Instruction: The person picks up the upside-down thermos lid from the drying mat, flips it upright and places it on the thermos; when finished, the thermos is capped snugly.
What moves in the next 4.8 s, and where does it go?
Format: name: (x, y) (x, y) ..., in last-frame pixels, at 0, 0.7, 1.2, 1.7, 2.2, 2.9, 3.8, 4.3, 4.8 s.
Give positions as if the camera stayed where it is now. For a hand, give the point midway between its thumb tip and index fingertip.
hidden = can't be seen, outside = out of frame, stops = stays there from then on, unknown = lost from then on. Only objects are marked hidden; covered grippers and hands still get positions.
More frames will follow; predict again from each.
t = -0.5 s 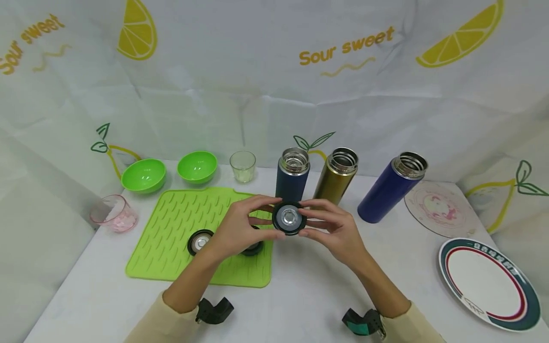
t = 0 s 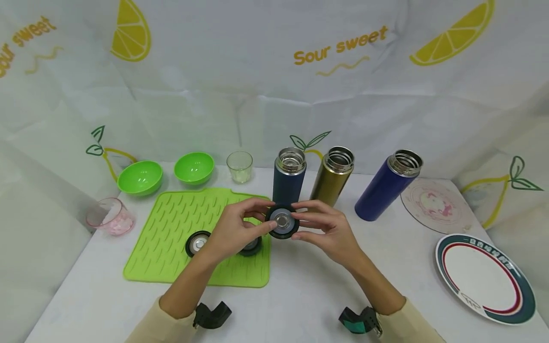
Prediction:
navy thermos lid: (282, 221) (279, 214) (279, 219) (280, 217) (279, 216) (278, 217) (259, 217) (238, 220) (229, 222)
left hand: (282, 216) (279, 215) (278, 220) (281, 216) (281, 221) (283, 227) (266, 228) (243, 231) (234, 233)
right hand: (299, 228) (300, 226) (297, 221) (296, 221) (296, 223) (295, 226) (309, 203) (307, 186) (299, 185)

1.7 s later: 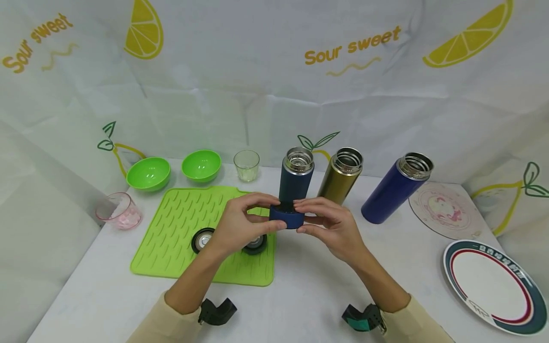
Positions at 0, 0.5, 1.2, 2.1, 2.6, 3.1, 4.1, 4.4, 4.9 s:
navy thermos lid: (287, 216) (285, 216) (284, 217) (266, 216) (245, 218) (236, 220) (236, 200) (237, 180) (259, 164)
navy thermos body: (295, 187) (295, 187) (295, 187) (295, 187) (295, 187) (295, 187) (288, 192) stops
left hand: (288, 216) (288, 221) (289, 227) (273, 228) (249, 229) (241, 232) (239, 210) (241, 191) (260, 172)
right hand: (303, 222) (303, 223) (302, 226) (317, 204) (314, 187) (306, 185) (296, 192) stops

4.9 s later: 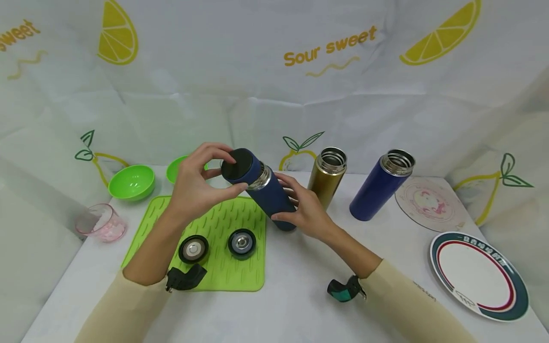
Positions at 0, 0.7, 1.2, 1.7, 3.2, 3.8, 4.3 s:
navy thermos lid: (242, 168) (247, 174) (249, 175) (247, 177) (248, 179) (245, 183) (245, 183)
left hand: (244, 175) (249, 179) (251, 182) (260, 173) (263, 177) (258, 184) (258, 183)

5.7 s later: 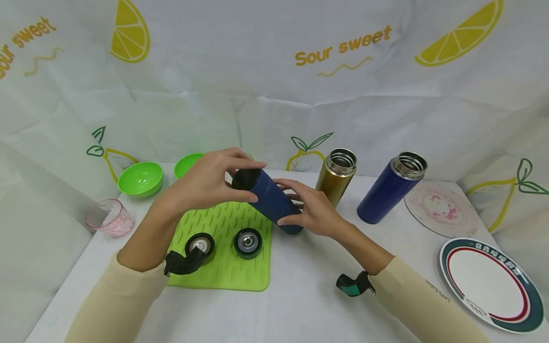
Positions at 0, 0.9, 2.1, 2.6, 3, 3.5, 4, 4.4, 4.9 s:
navy thermos lid: (250, 182) (249, 192) (264, 174) (286, 162) (293, 161) stops
navy thermos body: (274, 204) (273, 208) (278, 200) (287, 191) stops
gold thermos lid: (200, 248) (200, 248) (200, 248) (200, 248) (200, 248) (200, 248) (202, 247) (203, 236) (246, 225)
left hand: (266, 183) (260, 204) (237, 189) (212, 213) (207, 231) (208, 249) (208, 250) (211, 240) (250, 228)
right hand: (282, 202) (282, 206) (285, 199) (294, 191) (297, 190) (298, 190) (298, 191) (304, 201) (314, 211)

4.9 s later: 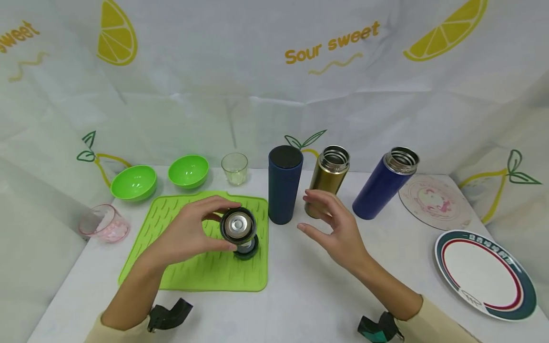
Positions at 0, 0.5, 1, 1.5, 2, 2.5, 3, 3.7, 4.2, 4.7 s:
gold thermos lid: (238, 226) (280, 218) (284, 218) (284, 216) (285, 213) (285, 212) (285, 209) (284, 215) stops
left hand: (245, 229) (283, 221) (287, 221) (288, 218) (287, 208) (285, 206) (285, 211) (286, 217) (283, 218) (284, 223)
right hand: (309, 210) (302, 218) (302, 221) (301, 219) (302, 218) (303, 217) (302, 210) (301, 216) (297, 223) (298, 223)

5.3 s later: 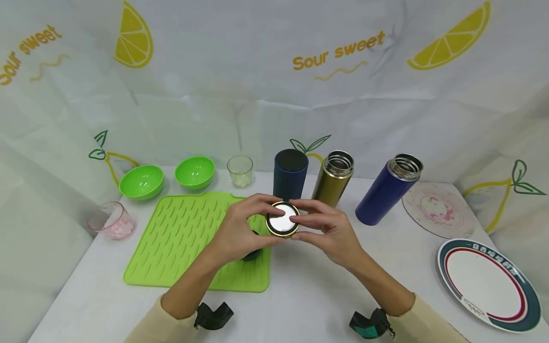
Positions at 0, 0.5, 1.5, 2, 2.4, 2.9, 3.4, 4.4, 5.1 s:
gold thermos lid: (282, 219) (268, 219) (262, 224) (265, 216) (278, 205) (304, 206) (318, 211) (315, 211) (312, 213)
gold thermos body: (330, 186) (330, 186) (330, 188) (330, 191) (333, 203) (338, 225) (337, 231) stops
left hand: (290, 229) (276, 228) (268, 232) (270, 224) (283, 215) (309, 215) (324, 220) (320, 220) (327, 218)
right hand: (299, 228) (337, 201) (340, 186) (340, 189) (343, 202) (345, 223) (342, 228) stops

